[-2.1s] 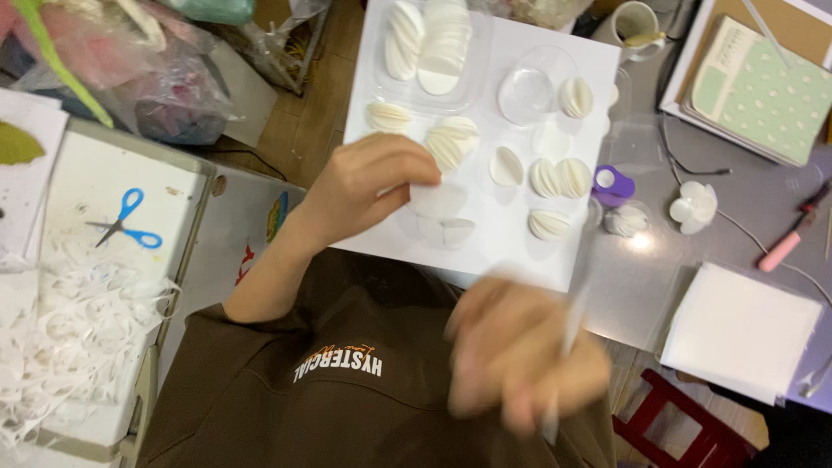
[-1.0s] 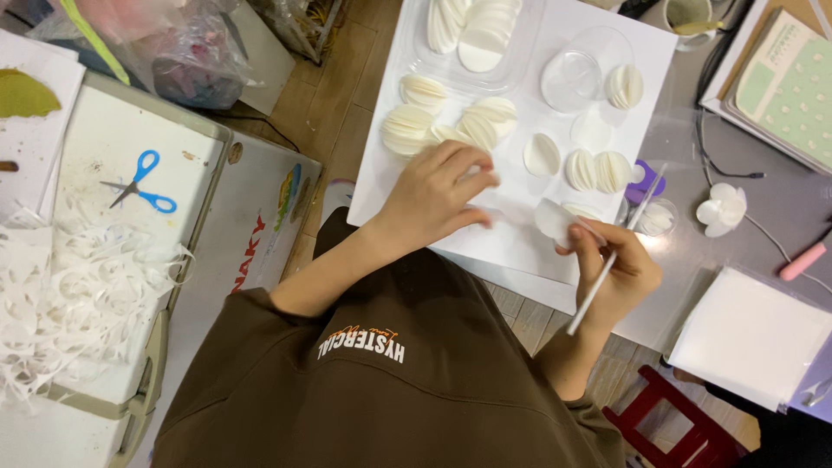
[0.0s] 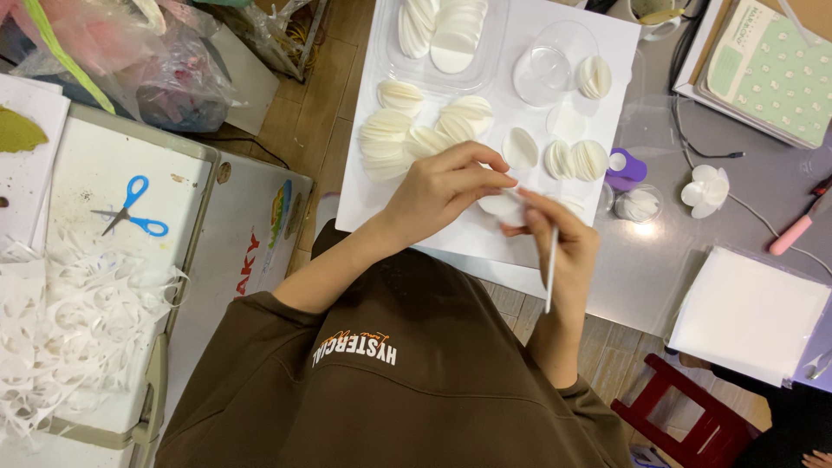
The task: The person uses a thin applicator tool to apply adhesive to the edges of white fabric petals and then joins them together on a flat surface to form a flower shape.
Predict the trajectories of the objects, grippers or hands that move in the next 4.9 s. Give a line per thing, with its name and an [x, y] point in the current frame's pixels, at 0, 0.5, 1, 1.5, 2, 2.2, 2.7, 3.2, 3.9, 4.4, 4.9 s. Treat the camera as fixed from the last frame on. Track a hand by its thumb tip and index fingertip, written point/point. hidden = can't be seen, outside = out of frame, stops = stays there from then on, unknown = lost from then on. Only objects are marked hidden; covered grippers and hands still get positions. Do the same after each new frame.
thin white applicator brush: [553, 247] [563, 247] [532, 207] [546, 231] [571, 231] [539, 244] [539, 254] [664, 80] [609, 286] [601, 284] [640, 71]
white oval fabric petal: [502, 203] [506, 208] [514, 219] [492, 223] [481, 202] [478, 220] [477, 223] [441, 214] [467, 215] [467, 216] [472, 211]
left hand: [496, 193]/[509, 182] [496, 199]/[510, 168] [482, 225]/[499, 207] [479, 238]/[494, 201] [466, 229]/[476, 185] [458, 230]/[475, 203] [451, 226]/[477, 210] [409, 200]/[439, 208] [432, 196]/[464, 205] [433, 200]/[461, 210] [453, 236]/[460, 189]
right hand: [534, 210]/[530, 191] [527, 214]/[526, 206] [569, 208]/[528, 211] [503, 222]/[516, 209] [509, 221]/[529, 209] [467, 235]/[494, 228] [466, 244]/[486, 236] [648, 70]/[629, 79] [579, 293]/[541, 246] [546, 285]/[527, 237] [603, 63]/[606, 72]

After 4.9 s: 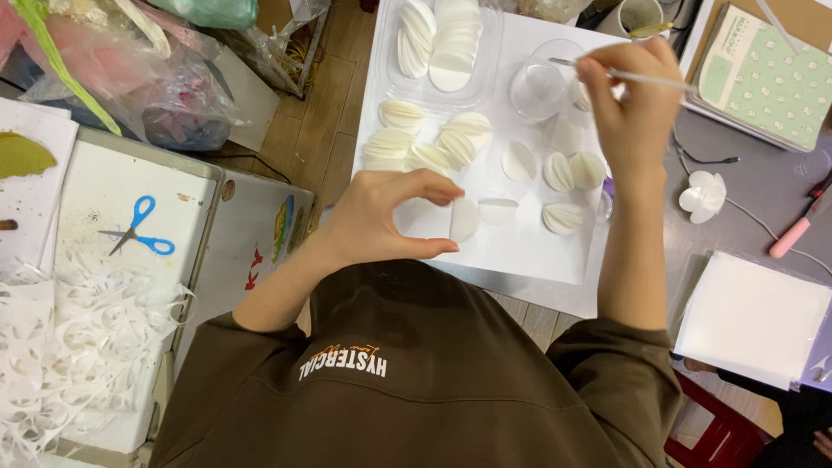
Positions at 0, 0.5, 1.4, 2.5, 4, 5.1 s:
thin white applicator brush: [624, 74] [603, 219] [556, 236] [538, 243] [544, 255] [539, 259]
white oval fabric petal: [464, 218] [457, 207] [483, 231] [489, 238] stops
left hand: [446, 244]/[452, 197] [450, 233]/[461, 173] [471, 243]/[476, 209] [468, 276]/[480, 244] [475, 246]/[460, 232] [482, 247]/[471, 237]
right hand: [587, 68]/[591, 77] [579, 202]/[550, 199] [559, 241]/[527, 220] [503, 247]/[518, 245] [494, 246]/[511, 248] [493, 243]/[511, 240]

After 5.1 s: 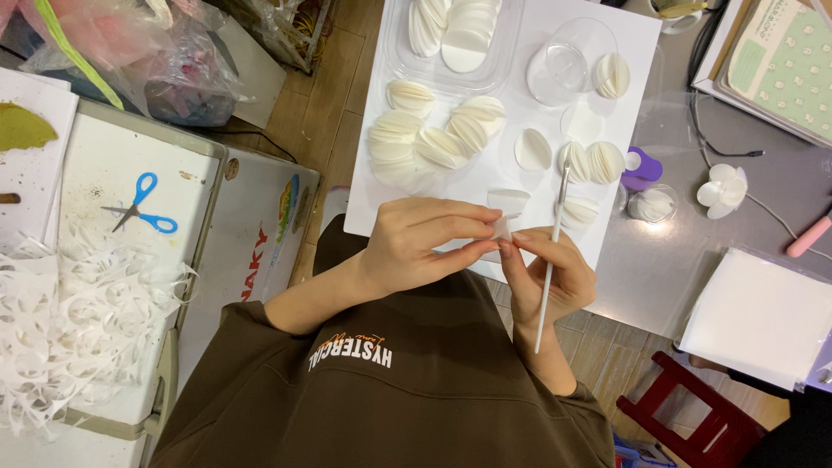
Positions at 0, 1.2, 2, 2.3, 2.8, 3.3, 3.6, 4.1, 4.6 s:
thin white applicator brush: [551, 257] [542, 245] [558, 248] [561, 251] [558, 255] [556, 254] [548, 255] [533, 237] [543, 225]
white oval fabric petal: [501, 230] [484, 236] [508, 227] [511, 225] [500, 221] [501, 219] [500, 225] [490, 230] [475, 205]
left hand: [493, 244]/[482, 233] [477, 234]/[483, 208] [483, 237]/[484, 213] [490, 244]/[488, 215] [479, 220]/[487, 205] [481, 225]/[467, 218] [483, 241]/[475, 223] [477, 233]/[480, 212] [463, 213]/[464, 192]
right hand: [504, 239]/[523, 237] [498, 242]/[505, 230] [524, 235]/[537, 231] [524, 237]/[539, 238] [518, 233]/[535, 233] [517, 234]/[533, 232] [507, 238]/[524, 233] [493, 236]/[513, 215] [488, 228]/[492, 190]

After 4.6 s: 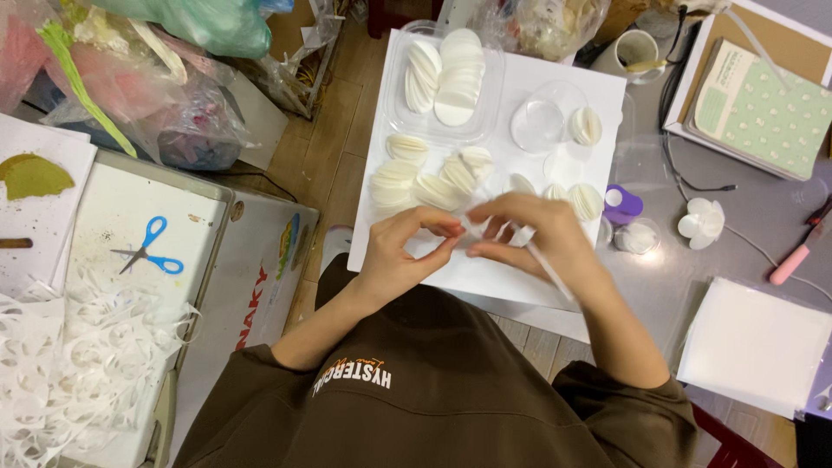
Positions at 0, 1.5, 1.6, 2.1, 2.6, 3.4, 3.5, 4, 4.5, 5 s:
thin white applicator brush: [530, 247] [563, 291] [550, 274] [521, 270] [518, 285] [530, 247] [540, 247] [553, 265] [559, 260] [544, 259]
white oval fabric petal: [465, 231] hidden hidden [420, 230] [420, 230] [420, 230] [420, 230] [420, 230] [420, 230] hidden
white oval fabric petal: hidden hidden hidden hidden hidden [484, 225] [489, 228] [499, 247] [506, 240] [492, 241]
white oval fabric petal: hidden hidden hidden hidden hidden hidden hidden hidden [437, 123] [443, 235]
left hand: [456, 240]/[455, 221] [415, 227]/[391, 219] [418, 229]/[393, 217] [429, 177]/[416, 161] [443, 112]/[444, 89] [470, 215]/[462, 200] [466, 177]/[453, 156] [447, 85]/[435, 77] [428, 108]/[428, 109] [429, 243]/[429, 238]
right hand: [480, 252]/[481, 217] [536, 256]/[554, 260] [510, 264]/[528, 267] [476, 259]/[484, 256] [476, 273]/[485, 270] [493, 233]/[506, 220] [499, 232]/[507, 222] [513, 248]/[519, 240] [517, 240]/[525, 233] [505, 240]/[512, 233]

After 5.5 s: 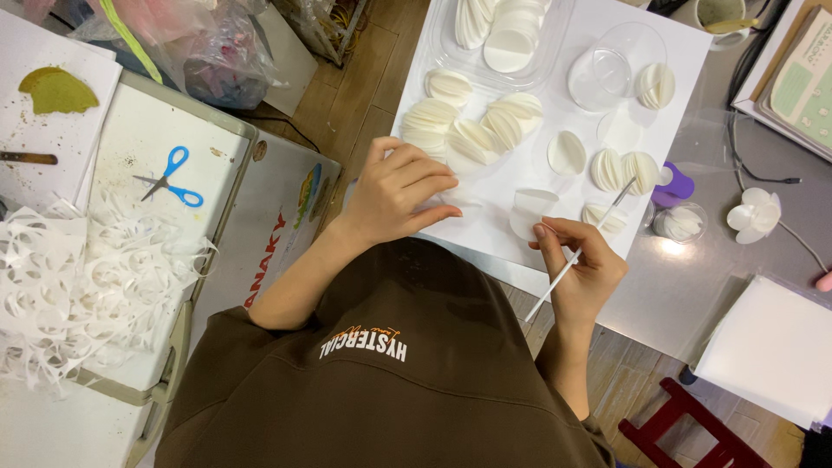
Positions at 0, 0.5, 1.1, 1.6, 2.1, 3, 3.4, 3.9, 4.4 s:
thin white applicator brush: [580, 250] [580, 249] [553, 258] [568, 240] [571, 245] [563, 250] [568, 256] [560, 275] [563, 273]
white oval fabric petal: [525, 225] [523, 224] [483, 246] [513, 222] [511, 224] [517, 235] [509, 240] [504, 238] [510, 233]
white oval fabric petal: [455, 200] [484, 213] [475, 244] [513, 222] [511, 224] [517, 235] [509, 240] [504, 238] [510, 233]
left hand: [459, 214]/[449, 185] [468, 232]/[462, 218] [479, 234]/[475, 213] [500, 228]/[506, 201] [497, 206]/[517, 183] [496, 263]/[499, 260] [500, 265]/[506, 232] [484, 266]/[497, 225] [486, 257]/[508, 223]
right hand: [541, 225]/[548, 218] [539, 227]/[546, 220] [505, 252]/[514, 235] [515, 231]/[536, 230] [522, 234]/[539, 224] [532, 246]/[542, 226] [517, 245]/[536, 230] [481, 263]/[505, 252] [488, 249]/[504, 244]

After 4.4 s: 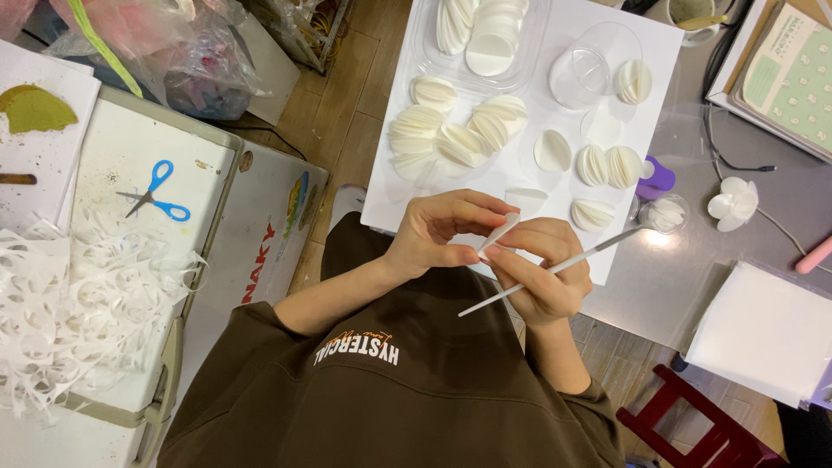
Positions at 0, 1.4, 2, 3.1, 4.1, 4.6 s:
thin white applicator brush: [551, 270] [669, 289] [663, 293] [616, 227] [548, 217] [559, 230]
left hand: [476, 259]/[495, 224] [459, 224]/[471, 216] [461, 239]/[478, 228] [467, 202]/[509, 155] [484, 240]/[505, 200] [436, 217]/[422, 195]
right hand: [477, 250]/[492, 245] [662, 248]/[641, 246] [610, 302]/[585, 249] [586, 214]/[566, 197] [535, 247]/[520, 218] [518, 231]/[529, 229]

